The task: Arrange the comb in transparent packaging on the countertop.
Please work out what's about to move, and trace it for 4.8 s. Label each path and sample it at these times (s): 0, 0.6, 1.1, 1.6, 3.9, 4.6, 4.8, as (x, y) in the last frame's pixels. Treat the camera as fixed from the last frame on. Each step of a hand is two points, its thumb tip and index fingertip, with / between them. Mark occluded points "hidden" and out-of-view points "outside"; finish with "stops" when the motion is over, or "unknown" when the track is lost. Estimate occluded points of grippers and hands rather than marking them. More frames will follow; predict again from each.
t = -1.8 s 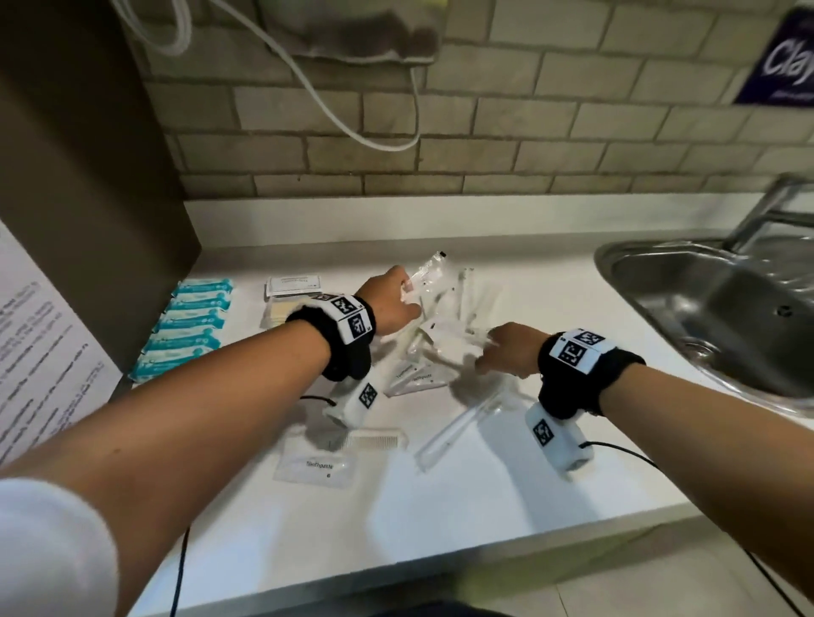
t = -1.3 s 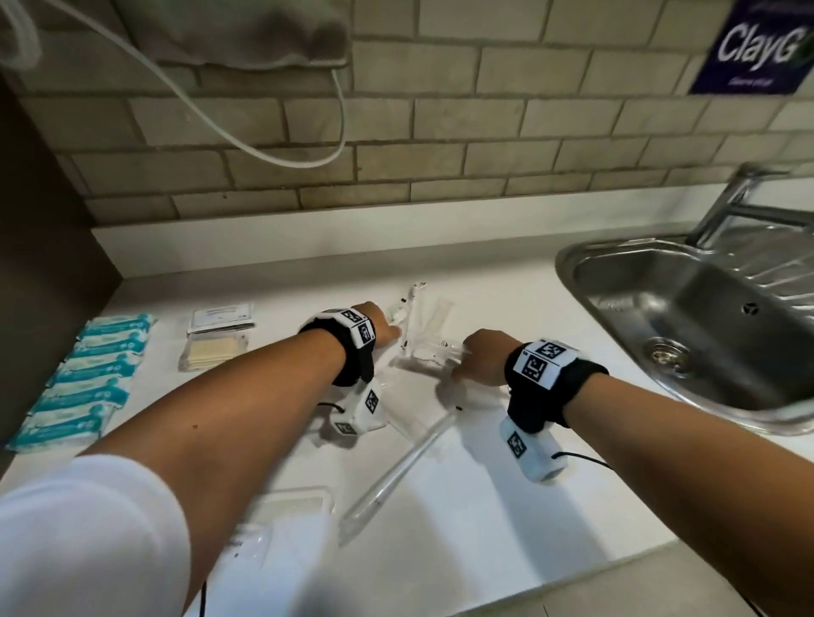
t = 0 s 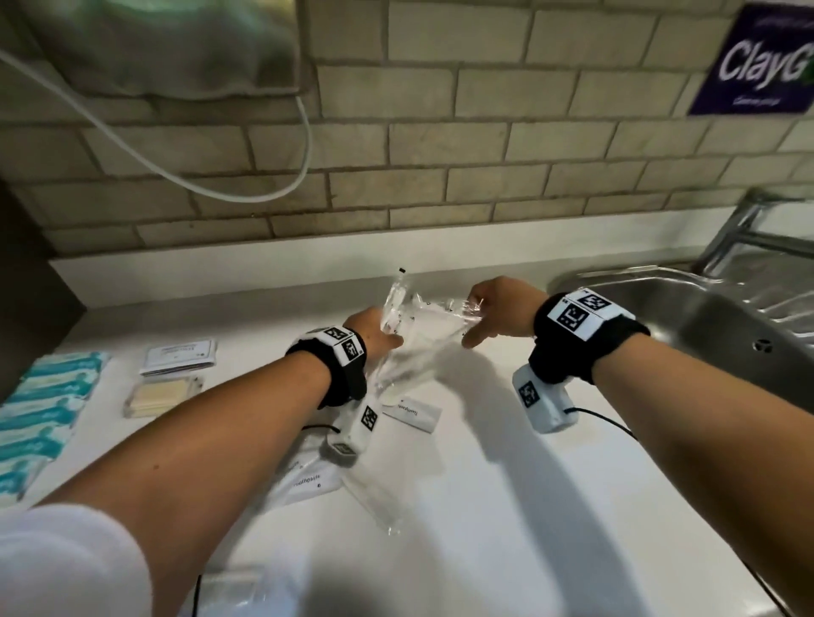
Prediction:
bunch of wrapped toothbrushes: (422, 328) (402, 297) (407, 357) (495, 391) hidden (485, 390) (485, 390)
wrapped toothbrush: (390, 318) (375, 298) (373, 332) (456, 353) hidden (417, 385) (417, 385)
white comb in clear wrapper: hidden hidden hidden (299, 425) (325, 357) (285, 419) (279, 392)
white comb in clear wrapper: hidden hidden hidden (348, 377) (371, 350) (351, 440) (352, 421)
left hand: (401, 338)/(387, 326) (397, 305)/(406, 300) (425, 347)/(403, 323) (490, 369)/(461, 367) (319, 370)/(315, 365) (294, 446)/(278, 437) (288, 407)/(275, 406)
right hand: (462, 345)/(475, 319) (421, 286)/(437, 273) (400, 314)/(421, 314) (514, 377)/(510, 377) (389, 378)/(400, 367) (374, 467)/(390, 443) (379, 444)/(392, 443)

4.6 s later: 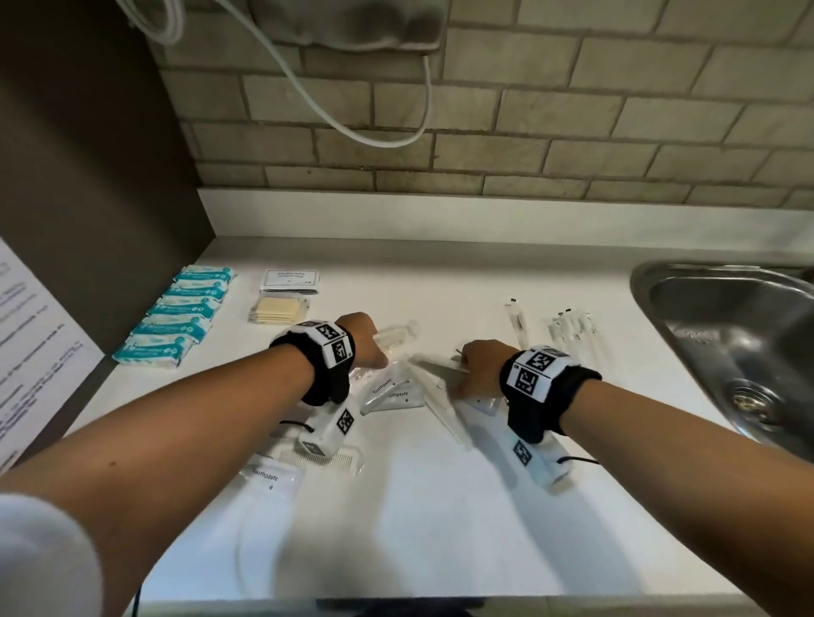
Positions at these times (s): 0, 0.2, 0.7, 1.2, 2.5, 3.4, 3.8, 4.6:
white comb in clear wrapper: (326, 458) (326, 458) (326, 458) (326, 458) (325, 442) (350, 304) (378, 298) (254, 319)
white comb in clear wrapper: (382, 341) (380, 316) (376, 305) (362, 316) (337, 400) (353, 297) (382, 296) (259, 319)
white comb in clear wrapper: (441, 407) (441, 407) (441, 407) (441, 407) (426, 388) (437, 289) (409, 297) (281, 329)
white comb in clear wrapper: (439, 365) (442, 350) (441, 335) (466, 337) hidden (402, 327) hidden hidden
bunch of white toothpaste sachets: (392, 393) (392, 393) (392, 393) (392, 393) (392, 393) (392, 393) (392, 393) (354, 411)
left hand: (386, 365)/(372, 356) (385, 331)/(373, 329) (389, 297)/(389, 295) (375, 329)/(368, 333) (333, 451)/(331, 411) (365, 300)/(358, 315) (422, 263)/(412, 288) (290, 291)/(294, 292)
right hand: (455, 393)/(469, 378) (461, 375)/(472, 377) (445, 365)/(461, 362) (480, 373)/(487, 356) (435, 432)/(446, 404) (418, 350)/(441, 321) (389, 338)/(397, 312) (378, 425)/(358, 393)

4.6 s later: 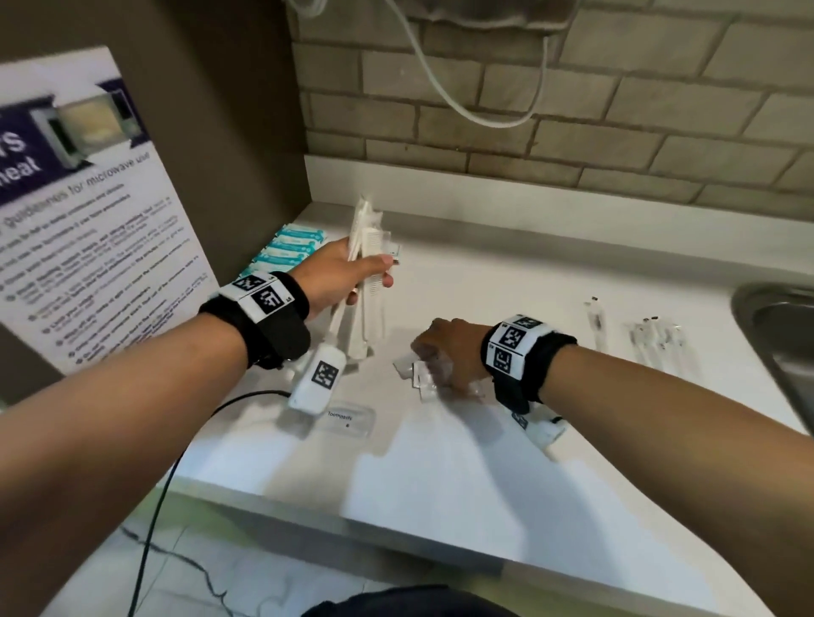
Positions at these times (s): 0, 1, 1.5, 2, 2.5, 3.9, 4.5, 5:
white comb in clear wrapper: (352, 274) (291, 262) (284, 235) (357, 251) (442, 288) (464, 303) (458, 275) (449, 307)
white comb in clear wrapper: (359, 274) (304, 262) (297, 237) (366, 254) (445, 290) (493, 325) (480, 329) (477, 328)
white comb in clear wrapper: (374, 286) (319, 274) (312, 255) (379, 272) (499, 313) (519, 309) (510, 302) (501, 297)
white toothpaste sachet: (346, 417) (323, 400) (342, 321) hidden hidden hidden hidden hidden
bunch of white toothpaste sachets: (425, 375) (305, 401) (331, 319) (365, 315) stops
left hand: (389, 253)/(390, 255) (326, 247)/(330, 248) (320, 228)/(320, 228) (395, 232)/(390, 242) (467, 278)/(465, 298) (473, 308)/(473, 311) (466, 283)/(461, 291) (435, 317)/(452, 304)
right hand: (448, 391)/(431, 360) (341, 423)/(341, 400) (349, 345)/(358, 316) (374, 311)/(387, 280) (492, 321)/(510, 326) (496, 365)/(498, 332) (475, 352)/(471, 320) (483, 354)/(473, 324)

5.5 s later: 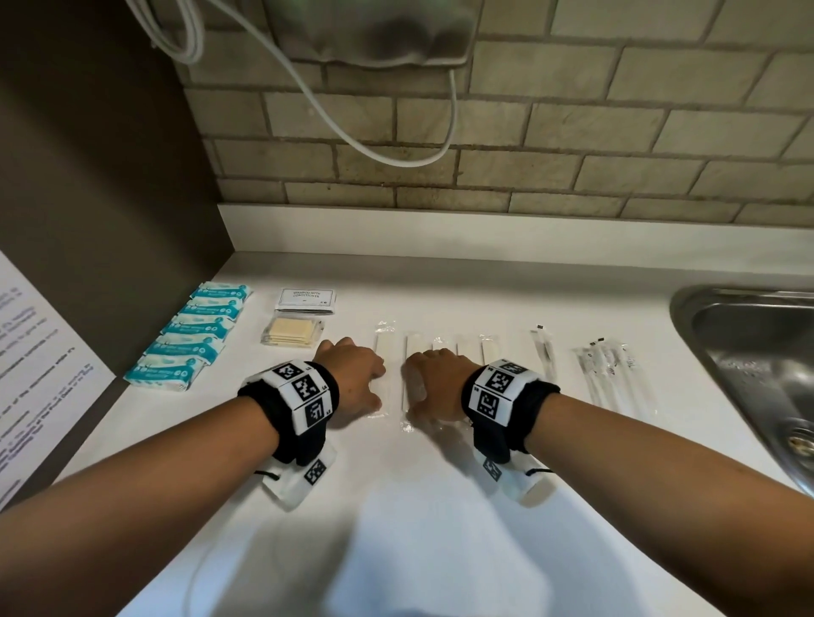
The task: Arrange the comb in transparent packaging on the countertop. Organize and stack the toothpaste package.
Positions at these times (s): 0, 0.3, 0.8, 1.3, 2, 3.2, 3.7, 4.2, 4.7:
white comb in clear wrapper: (382, 366) (382, 367) (384, 366) (385, 338) stops
white comb in clear wrapper: (413, 379) (414, 378) (412, 378) (415, 342) stops
white comb in clear wrapper: (440, 343) (440, 343) (440, 343) (445, 380) (444, 374) (446, 341) (432, 344) (416, 348) (399, 351)
white comb in clear wrapper: (468, 346) (468, 346) (468, 346) (469, 362) (467, 361) (468, 367) (447, 379) (436, 368) (422, 356)
white comb in clear wrapper: (490, 349) (490, 349) (490, 349) (490, 349) (490, 349) (493, 359) (468, 371) (474, 354) (474, 354)
bunch of white toothpaste sachets: (279, 394) (279, 394) (279, 394) (279, 394) (279, 394) (279, 394) (279, 394) (279, 394) (259, 383)
left hand: (382, 399)/(383, 372) (382, 398)/(384, 371) (386, 398)/(387, 369) (449, 412)/(426, 398) (448, 403)/(428, 387) (474, 404)/(456, 387) (458, 383)/(455, 359) (257, 375)/(262, 363) (271, 378)/(271, 369)
right hand: (413, 416)/(413, 373) (411, 418)/(414, 379) (408, 411)/(413, 363) (466, 418)/(466, 383) (458, 411)/(465, 382) (497, 411)/(498, 391) (478, 390)/(471, 359) (315, 409)/(319, 369) (308, 406)/(312, 376)

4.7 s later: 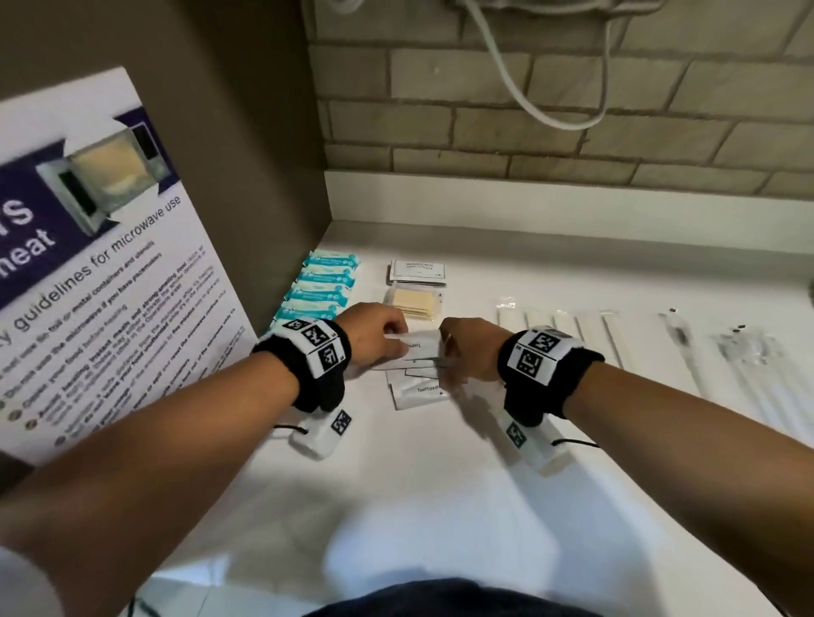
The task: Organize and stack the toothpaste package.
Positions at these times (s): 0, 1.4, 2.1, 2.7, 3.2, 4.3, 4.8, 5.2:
white toothpaste sachet: (420, 392) (435, 400) (419, 387) (411, 362) (418, 361) (419, 365) (417, 358) (405, 363)
bunch of white toothpaste sachets: (413, 354) (403, 364) (391, 341) (408, 356) (416, 356) (418, 361) (417, 354) (405, 361)
left hand: (407, 349)/(403, 340) (389, 349)/(402, 351) (377, 331)/(380, 323) (401, 333)/(417, 335) (413, 362)/(421, 348) (386, 379)/(394, 356) (391, 370)/(413, 318) (387, 351)/(397, 335)
right hand: (448, 379)/(444, 349) (451, 400)/(439, 371) (439, 399)/(414, 344) (429, 377)/(429, 352) (422, 380)/(433, 352) (432, 370)/(435, 364) (432, 373)/(428, 342) (436, 376)/(435, 369)

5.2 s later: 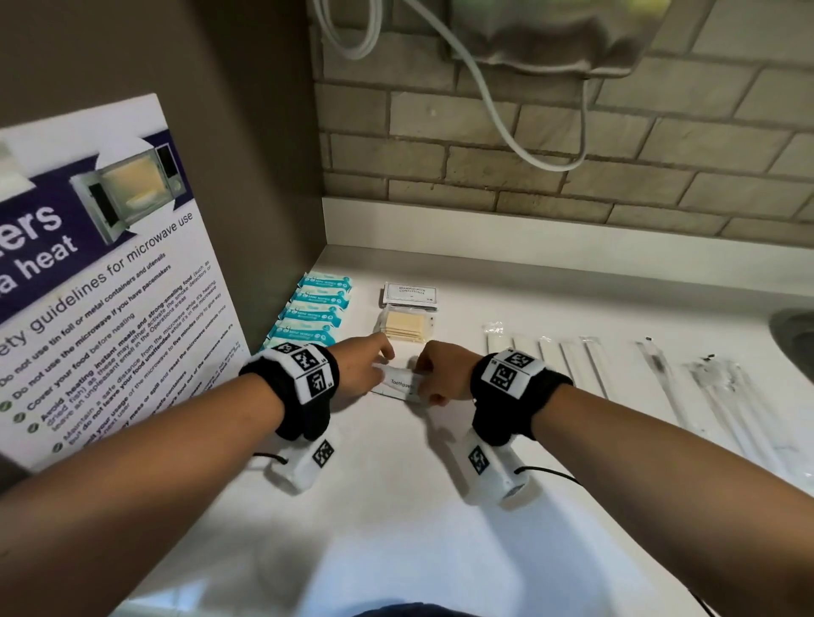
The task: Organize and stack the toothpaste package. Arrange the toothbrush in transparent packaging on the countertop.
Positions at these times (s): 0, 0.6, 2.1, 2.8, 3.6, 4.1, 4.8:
bunch of wrapped toothbrushes: (738, 405) (738, 405) (738, 405) (769, 407) (804, 411) outside outside
wrapped toothbrush: (668, 385) (668, 385) (668, 385) (702, 392) (694, 404) (668, 395) (643, 345)
white toothpaste sachet: (398, 383) (398, 370) (399, 365) (412, 367) (429, 369) stops
bunch of white toothpaste sachets: (398, 380) (398, 368) (399, 363) (413, 364) (431, 367) stops
left hand: (379, 371)/(390, 356) (392, 360)/(394, 349) (382, 379)/(392, 354) (596, 395)/(600, 358) (717, 454)/(681, 394) (709, 397)/(696, 369) (703, 390)/(671, 374)
right hand: (428, 397)/(426, 389) (409, 377)/(418, 366) (412, 382)/(417, 366) (667, 374)/(657, 351) (725, 443)/(700, 403) (751, 394)/(742, 389) (784, 397)/(781, 413)

